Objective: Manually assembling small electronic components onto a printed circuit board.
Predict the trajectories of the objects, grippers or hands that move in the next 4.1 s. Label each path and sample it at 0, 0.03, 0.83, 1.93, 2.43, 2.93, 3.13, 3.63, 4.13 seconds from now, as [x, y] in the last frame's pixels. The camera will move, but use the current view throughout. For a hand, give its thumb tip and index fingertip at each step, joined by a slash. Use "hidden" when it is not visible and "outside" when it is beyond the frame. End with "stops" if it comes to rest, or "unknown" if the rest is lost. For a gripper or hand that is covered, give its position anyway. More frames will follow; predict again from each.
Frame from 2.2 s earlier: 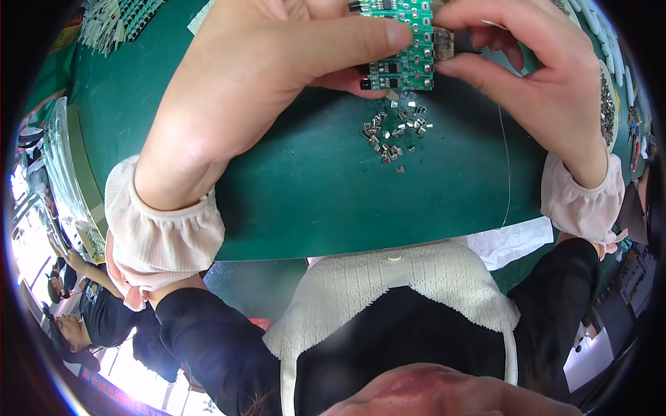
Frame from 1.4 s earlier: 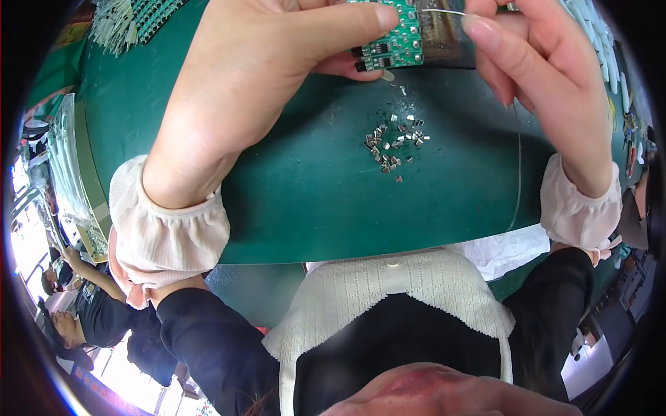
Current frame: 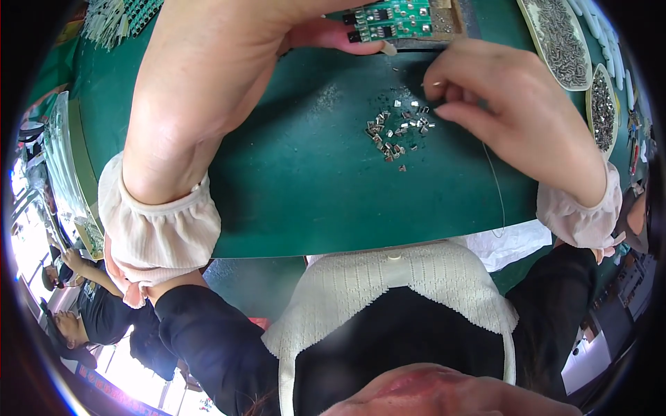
green circuit board panel: [390, 8] [394, 7] [406, 24] [405, 36] [401, 7] [403, 1] [398, 3] outside [379, 12]
thin solder wire: [491, 166] [494, 169] [477, 140] [488, 144] [515, 138] [509, 137] [505, 141] [506, 179] [487, 158]
left hand: outside outside [393, 22]/outside [404, 35]/outside outside outside outside outside [390, 14]/outside
right hand: [445, 103]/[443, 83] [443, 108]/[440, 89] [457, 79]/[459, 64] [452, 65]/[456, 26] [464, 15]/outside outside [448, 0]/outside [453, 122]/[447, 97] [459, 83]/[452, 69]

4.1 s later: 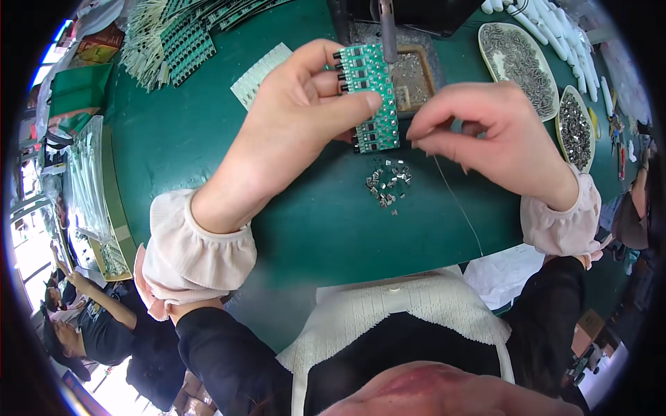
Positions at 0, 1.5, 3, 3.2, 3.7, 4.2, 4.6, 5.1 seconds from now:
green circuit board panel: [369, 96] [375, 108] [371, 83] [374, 82] [375, 92] [367, 107] [381, 125] [379, 123]
thin solder wire: [452, 191] [454, 180] [470, 177] [463, 200] [471, 216] [449, 187] [455, 181] [467, 183]
small brownish metal jig block: hidden [406, 100] hidden hidden hidden hidden hidden [413, 112]
left hand: [377, 98]/[369, 70] [381, 101]/[367, 69] [373, 76]/[349, 35] [373, 74]/[350, 36] [374, 84]/[355, 47] [359, 85]/[354, 66] [383, 103]/[384, 84] [366, 95]/[369, 80]
right hand: [427, 140]/[421, 132] [419, 112]/[411, 83] [423, 103]/[435, 88] [426, 151]/[422, 136] [406, 163]/[408, 146] [429, 126]/[417, 118] [421, 116]/[422, 106] [429, 127]/[427, 97]

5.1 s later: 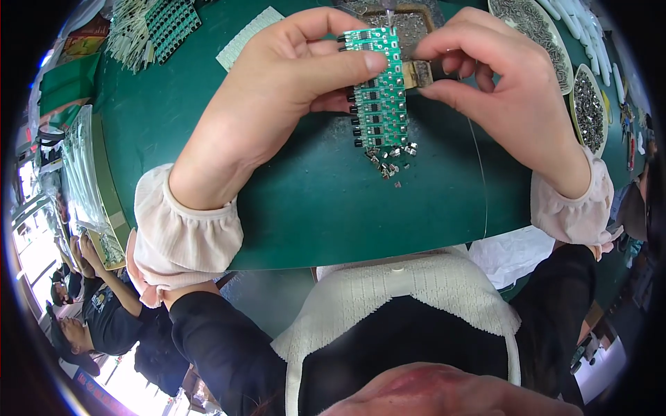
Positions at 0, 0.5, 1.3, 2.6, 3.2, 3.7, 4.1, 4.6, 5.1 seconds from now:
green circuit board panel: [377, 86] [379, 93] [377, 56] [375, 59] [370, 76] [385, 86] [380, 87] [381, 92] [384, 96]
thin solder wire: [480, 158] [478, 162] [501, 159] [486, 197] [459, 155] [471, 154] [471, 150] [482, 166] [472, 159]
left hand: [360, 54]/[365, 39] [363, 136]/[351, 99] [368, 22]/outside [368, 18]/outside [369, 42]/[343, 18] [371, 56]/[366, 43] [365, 52]/[359, 44] [361, 51]/[355, 46] [368, 58]/[362, 50]
right hand: [436, 92]/[433, 57] [436, 93]/[427, 54] [433, 40]/[449, 31] [429, 145]/[418, 127] [446, 106]/[430, 96] [423, 73]/[422, 56] [448, 73]/[439, 60] [426, 87]/[418, 64] [423, 88]/[423, 71]

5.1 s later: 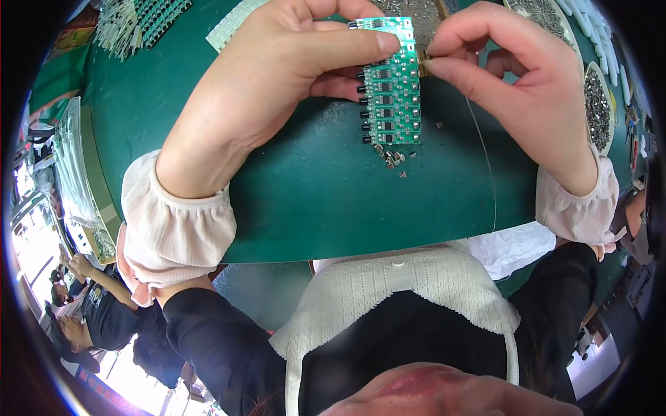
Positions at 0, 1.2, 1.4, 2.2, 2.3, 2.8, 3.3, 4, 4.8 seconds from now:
green circuit board panel: [391, 79] [398, 86] [401, 87] [391, 48] [393, 47] [393, 46] [388, 50] [389, 65] [395, 82]
thin solder wire: [486, 151] [495, 157] [497, 156] [505, 143] [506, 142] [500, 143] [500, 148] [480, 163] [475, 148]
small brownish metal jig block: [424, 62] [435, 62] [437, 58] hidden hidden hidden hidden hidden [433, 60]
tiny metal contact clip: [439, 125] [439, 125] [439, 125] [439, 125] [439, 125] [439, 125] [439, 125] [451, 116] hidden
left hand: [375, 37]/[368, 30] [389, 47]/[364, 31] [387, 40]/[362, 32] outside outside outside outside [375, 15]/outside [377, 84]/[355, 40]
right hand: [435, 72]/[435, 54] [448, 80]/[436, 42] [449, 80]/[442, 44] [447, 20]/[461, 13] [456, 13]/[468, 3] [446, 14]/[458, 4] [446, 65]/[455, 48] [456, 108]/[454, 89] [436, 67]/[440, 50]

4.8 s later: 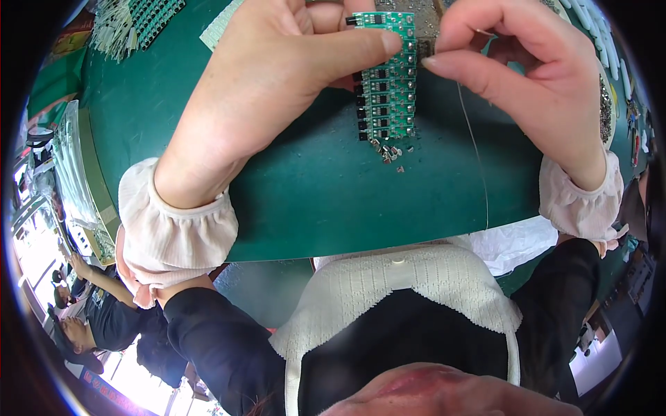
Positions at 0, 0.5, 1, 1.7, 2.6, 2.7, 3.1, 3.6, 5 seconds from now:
green circuit board panel: [386, 75] [387, 72] [385, 76] [384, 76] [387, 55] [381, 55] [389, 53] [373, 69] [377, 73]
thin solder wire: [473, 142] [473, 136] [486, 144] [465, 134] [491, 142] [489, 141] [488, 137] [481, 136] [475, 148]
small brownish metal jig block: [426, 51] [423, 46] [428, 42] [420, 32] hidden hidden hidden hidden hidden
left hand: [368, 78]/[343, 33] [378, 38]/[356, 16] [371, 40]/[348, 20] [378, 49]/outside [336, 27]/outside [334, 25]/outside [382, 3]/outside [359, 20]/outside [362, 44]/[349, 3]
right hand: [431, 60]/[434, 42] [435, 50]/[440, 39] [444, 60]/[437, 28] [422, 56]/[422, 17] [435, 13]/outside [433, 10]/outside [424, 3]/outside [417, 16]/[436, 28] [460, 111]/[451, 93]

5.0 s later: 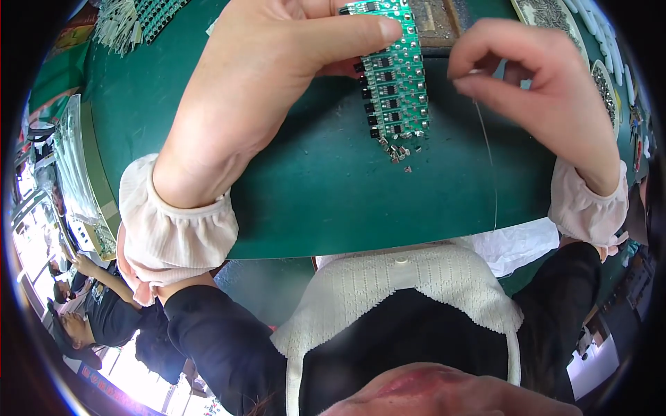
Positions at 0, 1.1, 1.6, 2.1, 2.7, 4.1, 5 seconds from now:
green circuit board panel: [392, 66] [411, 89] [408, 90] [411, 91] [405, 58] [406, 53] [412, 79]
thin solder wire: [487, 146] [498, 140] [507, 147] [508, 150] [505, 138] [494, 133] [497, 148]
small brownish metal jig block: hidden hidden [449, 41] [448, 40] hidden hidden [443, 13]
left hand: [379, 35]/outside [402, 62]/[396, 26] [396, 66]/[387, 31] [407, 64]/[392, 5] [401, 24]/outside [365, 46]/outside [375, 93]/[345, 26]
right hand: [473, 108]/[464, 90] [465, 50]/[465, 37] [464, 68]/[459, 33] [460, 61]/[462, 34] [464, 27]/[475, 14] outside [438, 29]/[440, 28]

